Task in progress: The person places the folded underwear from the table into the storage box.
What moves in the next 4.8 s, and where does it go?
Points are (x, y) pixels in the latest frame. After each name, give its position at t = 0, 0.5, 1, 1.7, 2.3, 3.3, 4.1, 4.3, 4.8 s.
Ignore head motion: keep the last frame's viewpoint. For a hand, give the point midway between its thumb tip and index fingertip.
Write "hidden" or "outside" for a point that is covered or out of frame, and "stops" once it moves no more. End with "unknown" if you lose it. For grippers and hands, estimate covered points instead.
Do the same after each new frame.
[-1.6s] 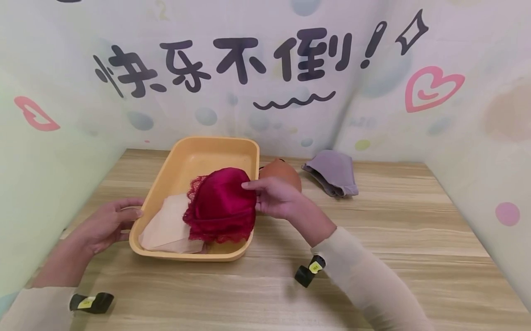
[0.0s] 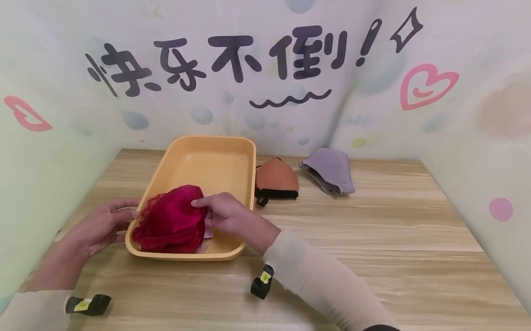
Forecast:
right hand: (190, 203) (184, 206) (183, 206) (198, 193) (219, 183) (263, 167) (307, 156) (318, 154) (344, 155)

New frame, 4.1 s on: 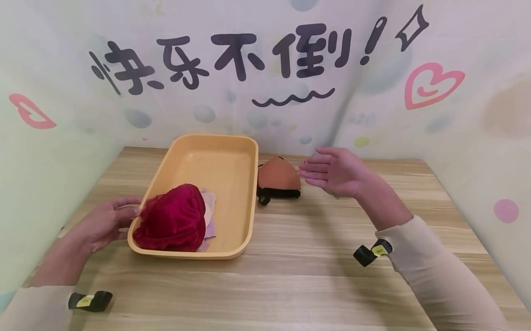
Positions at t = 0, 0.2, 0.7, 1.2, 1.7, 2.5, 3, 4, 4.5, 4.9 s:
folded lavender bra: (330, 169) (330, 169) (330, 169) (330, 169) (330, 169) (330, 169) (328, 168) (326, 166) (327, 160) (322, 155)
right hand: (309, 155) (321, 153) (347, 154) (358, 157) (365, 165) (358, 172) (355, 173) (342, 171) (346, 163) (345, 156)

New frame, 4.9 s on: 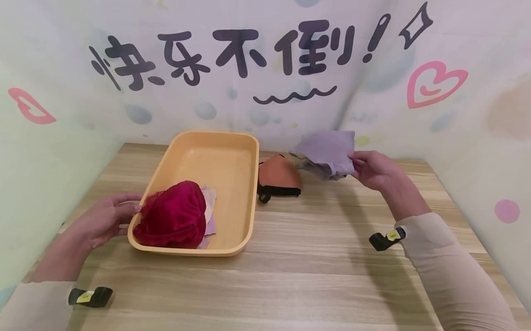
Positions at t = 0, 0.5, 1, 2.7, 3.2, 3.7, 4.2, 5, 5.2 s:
folded lavender bra: (326, 153) (308, 144) (288, 144) (228, 156) (216, 153) (212, 156) (208, 161) (206, 165) (207, 165)
right hand: (346, 154) (329, 147) (308, 147) (249, 155) (239, 152) (234, 155) (228, 158) stops

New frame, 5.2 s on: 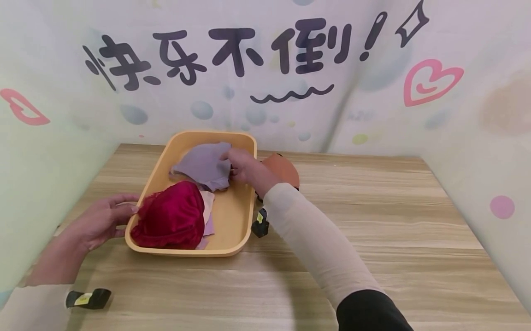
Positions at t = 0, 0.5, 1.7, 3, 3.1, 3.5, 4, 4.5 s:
right hand: (225, 156) (232, 153) (270, 147) (306, 165) (304, 165) (301, 164) (290, 166) (293, 164)

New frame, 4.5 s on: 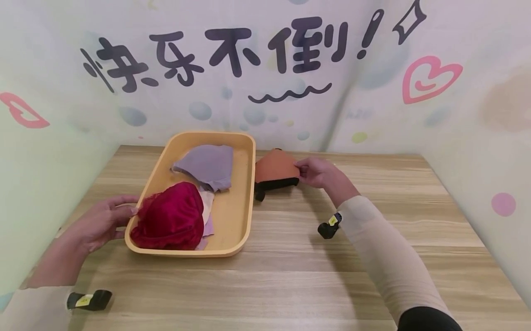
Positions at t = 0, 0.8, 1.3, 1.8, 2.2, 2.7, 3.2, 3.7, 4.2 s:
folded orange bra with black trim: (276, 169) (286, 148) (256, 141) (227, 136) (213, 136) (205, 144) (201, 155) (203, 158) (203, 160)
right hand: (292, 163) (303, 141) (273, 133) (246, 129) (233, 129) (224, 136) (220, 147) (219, 150) unknown

